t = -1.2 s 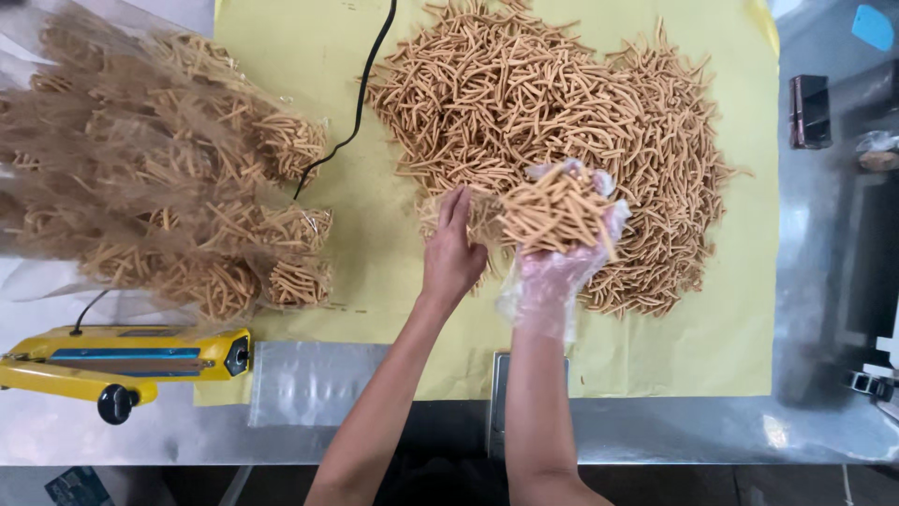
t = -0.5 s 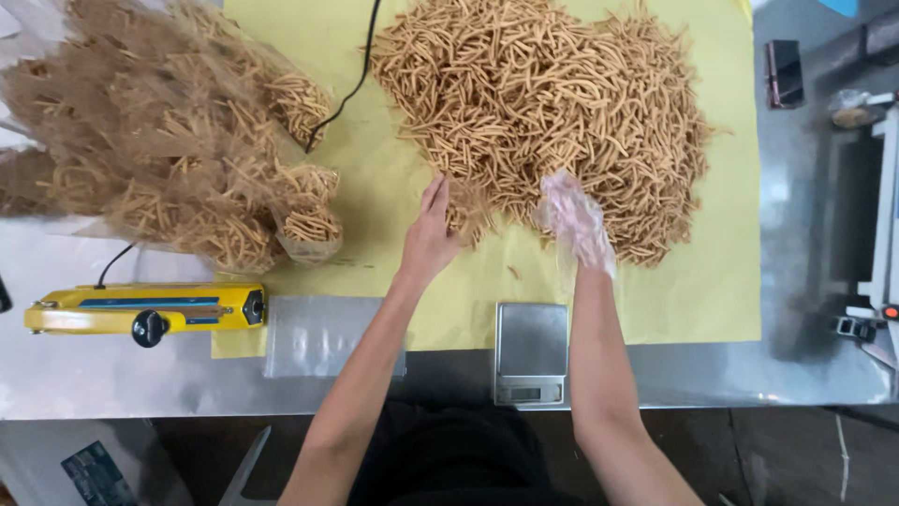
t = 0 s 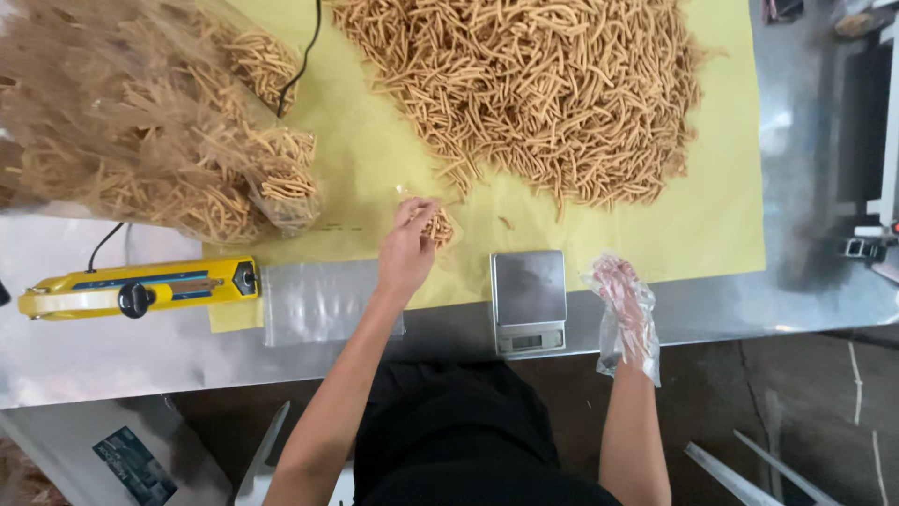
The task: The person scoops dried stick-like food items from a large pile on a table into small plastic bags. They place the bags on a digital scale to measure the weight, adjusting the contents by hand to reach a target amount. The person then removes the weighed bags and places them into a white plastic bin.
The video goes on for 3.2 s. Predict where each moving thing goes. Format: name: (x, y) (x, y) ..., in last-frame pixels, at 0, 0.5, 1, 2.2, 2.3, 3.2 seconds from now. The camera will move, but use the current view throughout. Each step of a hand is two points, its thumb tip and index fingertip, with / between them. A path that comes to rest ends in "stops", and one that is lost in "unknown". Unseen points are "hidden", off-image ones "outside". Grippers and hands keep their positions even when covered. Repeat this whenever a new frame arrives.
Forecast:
small clear plastic bag of snack sticks: (434, 225) (537, 258) (590, 283) (578, 266) stops
left hand: (424, 240)/(435, 202) (505, 271)/(528, 226) (588, 316)/(616, 279) (517, 302)/(519, 272) (516, 303)/(518, 272) (564, 282)/(577, 259)
right hand: (610, 271)/(613, 259) (624, 297)/(624, 289) (644, 304)/(643, 290) (581, 179)/(585, 176) (576, 182)/(579, 183) (560, 293)/(552, 278)

